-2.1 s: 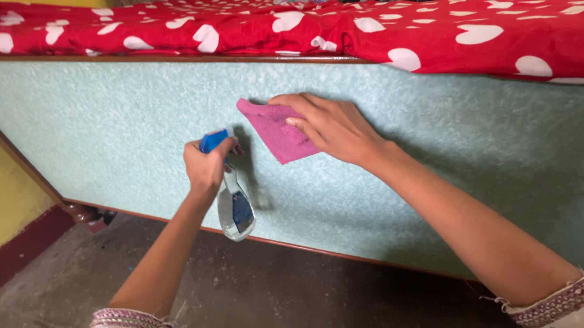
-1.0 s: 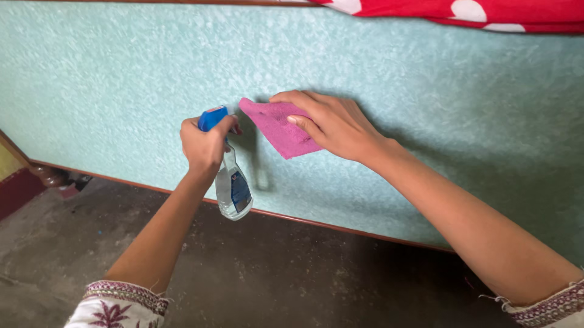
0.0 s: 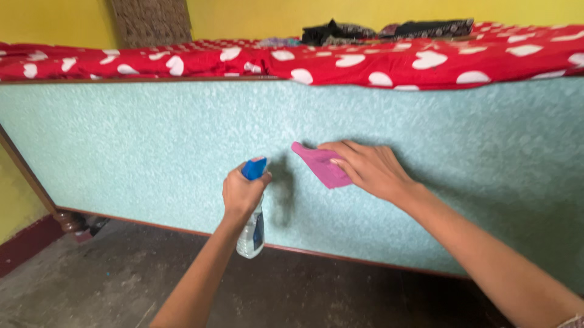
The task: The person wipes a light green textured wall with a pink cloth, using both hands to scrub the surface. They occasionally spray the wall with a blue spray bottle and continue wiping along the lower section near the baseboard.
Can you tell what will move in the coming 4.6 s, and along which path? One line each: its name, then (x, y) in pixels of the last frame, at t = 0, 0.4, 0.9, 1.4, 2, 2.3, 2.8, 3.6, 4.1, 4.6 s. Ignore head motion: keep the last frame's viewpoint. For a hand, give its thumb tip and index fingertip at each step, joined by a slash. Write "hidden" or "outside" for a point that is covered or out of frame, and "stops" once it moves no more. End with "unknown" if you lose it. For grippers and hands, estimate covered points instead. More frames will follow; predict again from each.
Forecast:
clear spray bottle with blue trigger head: (254, 214) (267, 203) (264, 175) (265, 165) (266, 160) (267, 161) (324, 172) (341, 164) (361, 199) (335, 204)
pink cloth: (327, 164) (363, 159) (361, 140) (360, 138) (360, 138) (363, 138) (393, 132) (402, 127) (397, 145) (393, 146)
left hand: (268, 175)/(260, 175) (264, 156)/(262, 166) (267, 122)/(258, 137) (264, 112)/(252, 124) (264, 109)/(253, 119) (262, 111)/(252, 120) (323, 114)/(311, 127) (336, 109)/(324, 119) (358, 141)/(349, 155) (326, 151)/(318, 163)
right hand: (335, 161)/(323, 145) (375, 155)/(366, 139) (371, 133)/(365, 116) (372, 131)/(368, 114) (373, 130)/(370, 114) (376, 130)/(372, 113) (406, 124)/(402, 106) (416, 117)/(414, 100) (413, 136)/(405, 119) (407, 138)/(401, 122)

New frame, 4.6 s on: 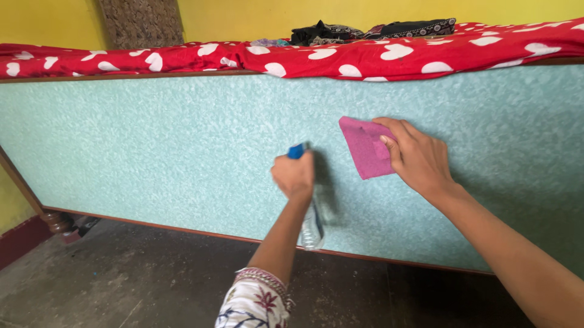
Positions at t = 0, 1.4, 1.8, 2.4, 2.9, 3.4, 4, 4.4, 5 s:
clear spray bottle with blue trigger head: (310, 206) (327, 249) (282, 260) (221, 288) (213, 295) (197, 302) stops
pink cloth: (370, 147) (358, 177) (336, 199) (274, 259) (268, 259) (260, 239) (275, 181) (290, 181) (311, 141)
left hand: (305, 152)/(298, 164) (333, 202)/(326, 215) (283, 214)/(276, 220) (228, 255)/(220, 260) (225, 266)/(216, 272) (214, 234)/(204, 234) (254, 162)/(261, 171) (292, 158)/(295, 181) (297, 127)/(295, 129)
right hand: (383, 139)/(378, 122) (368, 171)/(357, 159) (344, 193)/(329, 182) (284, 254)/(265, 240) (280, 257)/(261, 243) (270, 236)/(253, 225) (288, 192)/(271, 188) (305, 197)/(290, 196) (314, 179)/(305, 169)

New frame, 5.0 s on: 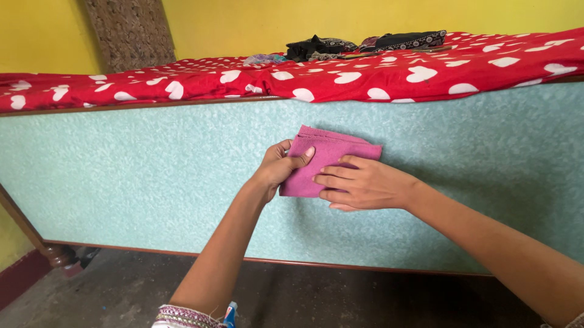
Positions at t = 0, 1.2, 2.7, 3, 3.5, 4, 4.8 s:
pink cloth: (328, 164) (337, 145) (318, 136) (359, 131) (207, 127) (147, 129) (336, 130)
left hand: (314, 151)/(310, 152) (238, 166)/(218, 161) (237, 186)/(215, 180) (259, 180)/(230, 166) (288, 207)/(227, 183) (265, 205)/(235, 190) (282, 210)/(222, 185)
right hand: (336, 200)/(327, 191) (340, 171)/(327, 145) (316, 162)/(294, 139) (353, 158)/(331, 133) (209, 151)/(186, 131) (153, 154)/(131, 133) (332, 160)/(311, 134)

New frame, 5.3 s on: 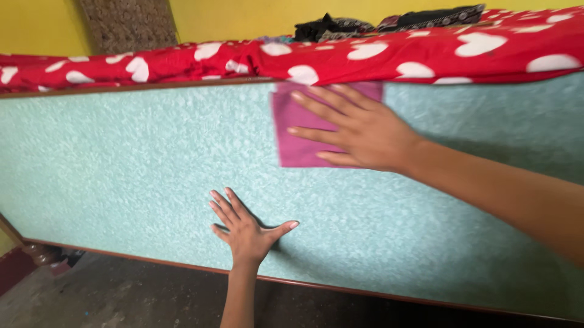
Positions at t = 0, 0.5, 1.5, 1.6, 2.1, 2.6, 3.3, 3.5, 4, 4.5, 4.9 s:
pink cloth: (326, 124) (140, 121) (334, 133) (384, 128) (336, 121) (172, 121) (213, 130) (281, 125) (387, 152) (222, 175) (157, 180)
left hand: (297, 225)/(223, 191) (279, 223)/(225, 196) (294, 228)/(227, 191) (293, 231)/(228, 193) (302, 233)/(227, 197) (298, 239)/(224, 205) (293, 236)/(221, 202) (294, 233)/(224, 199) (299, 244)/(238, 201) (286, 249)/(224, 212) (262, 250)/(232, 223)
right hand: (320, 158)/(291, 128) (144, 155)/(118, 124) (331, 169)/(303, 140) (379, 159)/(352, 130) (327, 153)/(301, 120) (176, 161)/(152, 128) (221, 155)/(191, 134) (282, 153)/(252, 128) (372, 201)/(347, 159) (227, 206)/(201, 184) (169, 214)/(140, 188)

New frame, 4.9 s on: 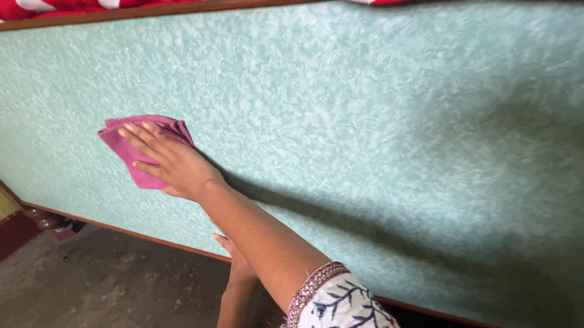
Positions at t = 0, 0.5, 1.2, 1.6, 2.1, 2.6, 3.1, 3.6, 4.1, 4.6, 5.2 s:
pink cloth: (148, 150) (228, 153) (392, 176) (268, 178) (180, 176) (267, 191) (378, 215) (387, 243) (377, 257) (374, 261) (382, 263)
left hand: (278, 236)/(244, 204) (302, 246)/(229, 198) (300, 244)/(225, 200) (302, 253)/(230, 206) (282, 245)/(239, 209) (294, 248)/(222, 208) (286, 235)/(239, 194) (304, 252)/(272, 218) (346, 288)/(340, 255) (384, 276)/(355, 246) (410, 250)/(356, 240)
right hand: (165, 193)/(127, 160) (239, 198)/(205, 165) (391, 221)/(353, 188) (276, 218)/(241, 187) (195, 206)/(163, 186) (275, 223)/(243, 197) (383, 247)/(346, 221) (375, 269)/(353, 245) (365, 284)/(350, 256) (405, 288)/(384, 259) (465, 297)/(443, 265)

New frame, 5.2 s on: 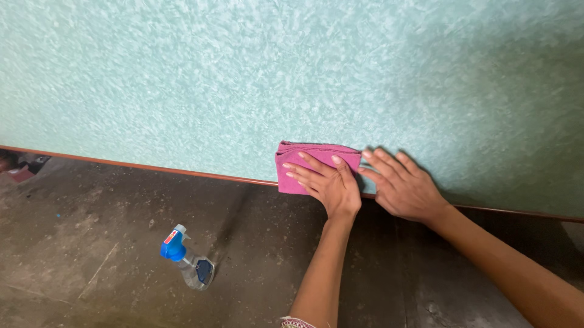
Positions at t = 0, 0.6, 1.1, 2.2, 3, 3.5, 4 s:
pink cloth: (318, 169) (260, 159) (126, 142) (274, 164) (150, 138) (339, 177) (150, 146)
left hand: (338, 155)/(298, 153) (270, 141)/(237, 146) (126, 126)/(103, 129) (283, 151)/(253, 150) (155, 121)/(126, 122) (363, 180)/(330, 161) (169, 140)/(142, 135)
right hand: (378, 186)/(363, 163) (377, 173)/(364, 152) (370, 176)/(359, 154) (377, 175)/(365, 153) (370, 174)/(358, 152) (372, 175)/(361, 150) (373, 178)/(364, 154)

